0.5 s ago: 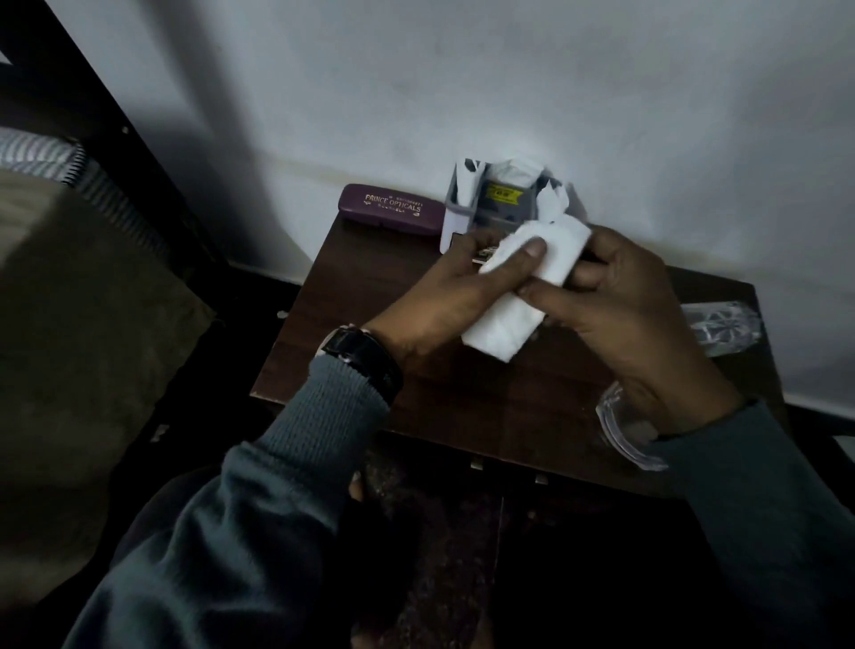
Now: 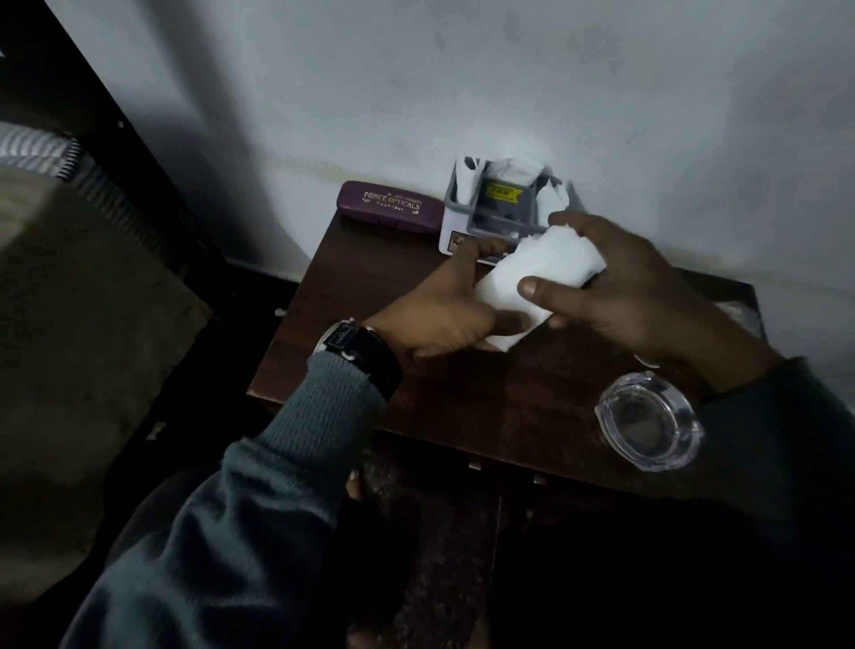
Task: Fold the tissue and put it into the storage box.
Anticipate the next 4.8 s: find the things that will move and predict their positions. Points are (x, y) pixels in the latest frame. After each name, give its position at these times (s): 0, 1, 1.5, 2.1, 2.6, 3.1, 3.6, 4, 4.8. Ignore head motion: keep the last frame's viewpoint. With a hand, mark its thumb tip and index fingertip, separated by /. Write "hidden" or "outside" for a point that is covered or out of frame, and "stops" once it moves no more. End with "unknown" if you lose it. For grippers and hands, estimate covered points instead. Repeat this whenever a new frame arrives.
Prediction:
white paper tissue: (538, 278) (535, 185) (511, 196) (481, 189) (491, 297) (497, 238) (511, 200) (513, 191) (503, 209)
left hand: (525, 324)/(506, 257) (460, 246)/(422, 228) (451, 227)/(441, 234) (489, 220)/(438, 202) (478, 272)/(447, 172) (469, 254)/(405, 156) (458, 281)/(403, 225) (458, 280)/(404, 228) (464, 278)/(410, 231)
right hand: (522, 285)/(546, 214) (532, 188)/(542, 114) (517, 208)/(500, 136) (491, 211)/(484, 155) (486, 277)/(451, 184) (494, 235)/(487, 217) (515, 185)/(511, 177) (522, 173)/(545, 170) (497, 216)/(491, 175)

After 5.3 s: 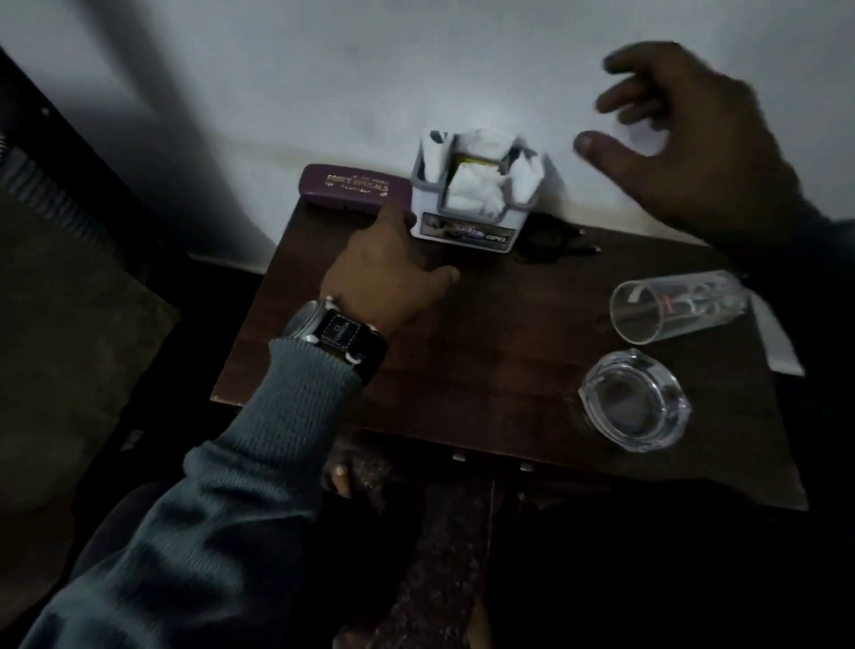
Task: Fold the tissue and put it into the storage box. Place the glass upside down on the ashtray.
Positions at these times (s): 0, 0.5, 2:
clear drinking glass: (677, 305) (730, 318) outside
clear glass ashtray: (635, 400) (635, 400) (664, 265)
left hand: (456, 267)/(414, 225) (605, 393)/(605, 326) (697, 305)/(639, 214)
right hand: (580, 142)/(609, 66) (686, 370)/(675, 267) (853, 240)/outside

